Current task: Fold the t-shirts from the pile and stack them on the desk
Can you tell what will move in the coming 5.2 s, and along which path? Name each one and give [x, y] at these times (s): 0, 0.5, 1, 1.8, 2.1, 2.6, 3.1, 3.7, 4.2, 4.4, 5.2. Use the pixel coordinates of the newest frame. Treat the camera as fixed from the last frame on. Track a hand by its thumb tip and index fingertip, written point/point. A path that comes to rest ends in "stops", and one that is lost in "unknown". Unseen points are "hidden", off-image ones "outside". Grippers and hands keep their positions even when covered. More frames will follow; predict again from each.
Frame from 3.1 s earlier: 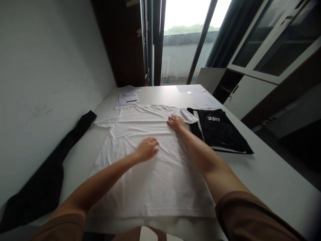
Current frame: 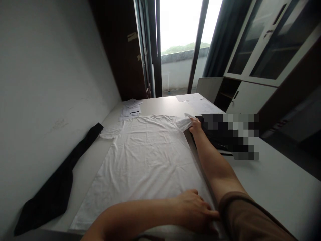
white t-shirt: [148, 162] [148, 162] [143, 161] [133, 168] [133, 167] [132, 168] [131, 167] [132, 168] stops
left hand: [218, 237]/[218, 221] [219, 230]/[217, 223] [181, 206]/[179, 213] [130, 200]/[128, 183] [133, 198]/[140, 183] [136, 198]/[143, 196] [136, 193]/[140, 195] [132, 195]/[138, 195] [124, 199]/[128, 189] [145, 207]/[148, 190] outside/[175, 201]
right hand: [189, 117]/[192, 118] [184, 119]/[189, 121] [167, 106]/[172, 109] [129, 124]/[130, 124] [130, 131]/[132, 127] [126, 133]/[132, 131] [133, 119]/[132, 120] [133, 129]/[134, 129] [155, 125]/[156, 123] [154, 127]/[155, 124] [155, 129]/[156, 124]

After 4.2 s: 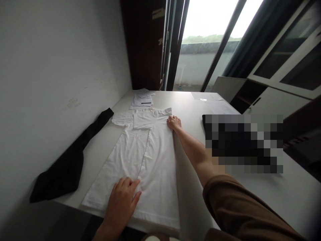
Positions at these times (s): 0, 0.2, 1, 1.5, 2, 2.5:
left hand: [137, 190]/[140, 181] [159, 203]/[163, 187] outside/[192, 204] [191, 238]/[192, 203] [129, 161]/[129, 150] [115, 164]/[113, 157]
right hand: [168, 120]/[170, 117] [168, 121]/[169, 118] [168, 123]/[170, 119] [170, 122]/[168, 122] [171, 120]/[170, 120] [121, 127]/[122, 121]

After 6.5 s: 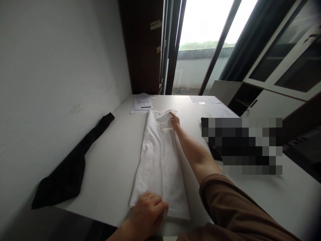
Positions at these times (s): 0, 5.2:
left hand: [161, 210]/[166, 211] [162, 206]/[167, 205]
right hand: [171, 120]/[170, 115] [161, 124]/[164, 120]

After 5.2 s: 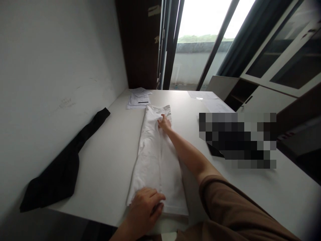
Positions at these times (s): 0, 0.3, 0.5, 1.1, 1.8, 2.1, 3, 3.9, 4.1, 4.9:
white t-shirt: [157, 157] [158, 156] [158, 155] [158, 156] [159, 157] [159, 157] [159, 157] [162, 161] [165, 161] [161, 167]
left hand: [160, 203]/[165, 201] [160, 204]/[165, 202] [158, 203]/[165, 203] [165, 213]/[171, 200] [155, 219]/[163, 187] [131, 221]/[154, 204] [134, 175]/[145, 168] [150, 202]/[160, 189] [151, 190]/[160, 186] [143, 134]/[147, 137]

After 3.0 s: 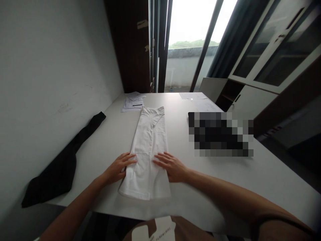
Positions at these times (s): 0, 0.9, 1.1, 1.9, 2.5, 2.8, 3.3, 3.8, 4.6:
white t-shirt: [149, 150] [150, 153] [151, 151] [150, 160] [151, 144] stops
left hand: [127, 169]/[137, 162] [138, 187]/[148, 177] [138, 175]/[146, 174] [133, 131]/[138, 134] [141, 116]/[142, 119] [141, 124]/[139, 123] [141, 132]/[137, 126] [136, 144]/[136, 139] [168, 179]/[175, 166]
right hand: [163, 178]/[152, 162] [164, 187]/[153, 175] unknown

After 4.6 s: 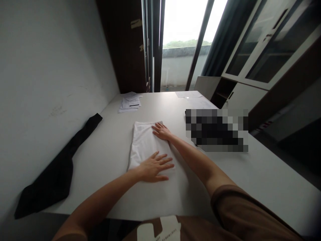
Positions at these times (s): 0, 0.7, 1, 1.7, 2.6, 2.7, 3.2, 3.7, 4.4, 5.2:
left hand: [168, 178]/[175, 165] [140, 138]/[138, 133] [138, 130]/[135, 128] [137, 127]/[137, 127] [147, 128]/[144, 124] [146, 127]/[144, 124] [147, 131]/[144, 126] [156, 142]/[155, 135] [138, 136]/[134, 133] [145, 132]/[142, 124]
right hand: [154, 132]/[153, 126] [154, 149]/[150, 140] [151, 160]/[147, 149] unknown

